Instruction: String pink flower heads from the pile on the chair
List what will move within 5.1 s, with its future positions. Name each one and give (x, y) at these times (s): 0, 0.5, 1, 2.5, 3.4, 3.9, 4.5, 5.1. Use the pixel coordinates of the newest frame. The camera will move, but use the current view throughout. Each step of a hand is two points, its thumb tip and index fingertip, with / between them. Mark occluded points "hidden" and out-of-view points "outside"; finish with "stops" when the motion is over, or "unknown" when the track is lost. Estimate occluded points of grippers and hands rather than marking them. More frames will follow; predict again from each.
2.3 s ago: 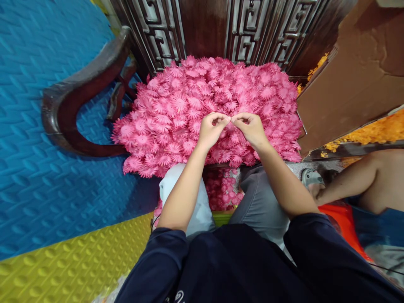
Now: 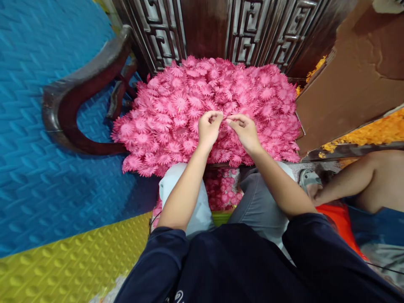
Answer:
pink flower head: (225, 117) (227, 115) (229, 117) (236, 123) (226, 117) (224, 117) (233, 118) (232, 118)
left hand: (221, 114)/(223, 116) (225, 115)/(228, 116) (228, 115)/(229, 118) (229, 122)/(231, 123) (218, 116)/(218, 119) (217, 116)/(217, 116) (232, 117)/(232, 118) (231, 118)/(228, 124)
right hand: (228, 120)/(228, 119) (231, 116)/(229, 120) (230, 115)/(225, 121) (256, 103)/(252, 106) (232, 118)/(233, 121) (229, 122)/(229, 120) (233, 119)/(232, 120) (233, 120)/(232, 119)

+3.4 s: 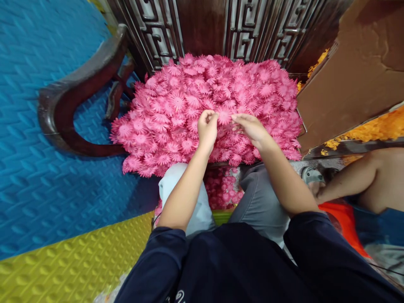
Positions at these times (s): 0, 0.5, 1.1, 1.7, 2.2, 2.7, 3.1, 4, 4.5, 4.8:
pink flower head: (224, 116) (223, 116) (231, 116) (230, 117) (231, 116) (232, 118) (231, 115) (219, 108) (226, 114) (227, 114)
left hand: (216, 114)/(216, 117) (215, 114)/(215, 115) (230, 116)/(230, 116) (230, 117)/(227, 123) (230, 116)/(228, 118) (235, 118)/(231, 121) (229, 115)/(230, 119) (215, 110)/(217, 115) (227, 113)/(229, 117) (227, 114)/(229, 116)
right hand: (230, 116)/(232, 120) (228, 121)/(228, 119) (231, 117)/(231, 118) (232, 119)/(230, 118) (232, 118)/(231, 118) (233, 120)/(233, 119) (235, 116)/(235, 117) (253, 107)/(257, 101) (227, 115)/(227, 113) (229, 115)/(232, 115)

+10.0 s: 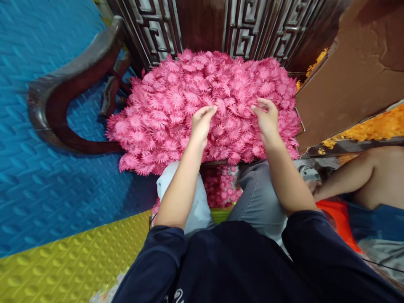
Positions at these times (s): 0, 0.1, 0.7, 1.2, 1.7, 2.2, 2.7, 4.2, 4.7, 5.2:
pink flower head: (220, 106) (223, 107) (226, 112) (229, 113) (230, 113) (231, 112) (219, 105) (230, 108) (229, 112) (228, 114)
left hand: (218, 104)/(216, 108) (221, 108)/(220, 111) (228, 113)/(226, 115) (231, 114)/(228, 116) (231, 116)/(229, 116) (231, 114)/(230, 115) (217, 104)/(216, 107) (228, 111)/(226, 112) stops

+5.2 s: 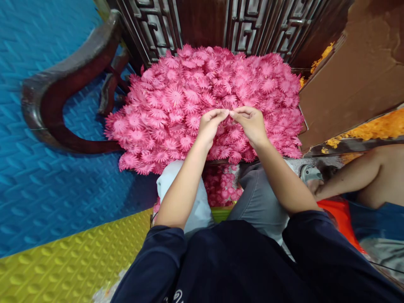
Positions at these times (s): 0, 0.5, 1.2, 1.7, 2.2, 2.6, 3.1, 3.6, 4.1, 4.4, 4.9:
pink flower head: (229, 112) (228, 111) (228, 109) (221, 104) (226, 109) (228, 110) stops
left hand: (229, 112)/(229, 113) (228, 111)/(228, 112) (226, 107)/(224, 112) (217, 103)/(217, 106) (225, 110)/(225, 112) (227, 110)/(225, 114) stops
right hand: (229, 111)/(232, 114) (228, 112)/(229, 116) (233, 109)/(232, 112) (252, 100)/(250, 98) (227, 110)/(227, 111) (230, 111)/(228, 114) stops

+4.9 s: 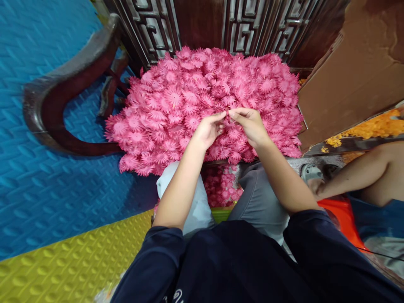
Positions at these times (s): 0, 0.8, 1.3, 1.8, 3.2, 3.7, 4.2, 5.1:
pink flower head: (227, 113) (226, 112) (220, 105) (227, 111) (228, 111) (229, 110) stops
left hand: (226, 113)/(226, 115) (223, 113)/(221, 116) (216, 107)/(215, 108) (228, 111)/(227, 113) (228, 108)/(227, 112) (228, 109)/(229, 111) (230, 110)/(228, 112) (224, 107)/(223, 111)
right hand: (229, 113)/(228, 114) (233, 109)/(232, 112) (252, 101)/(256, 97) (226, 112)/(226, 112) (229, 113)/(227, 110) (230, 113)/(228, 109) (233, 110)/(229, 111) (261, 96)/(259, 96)

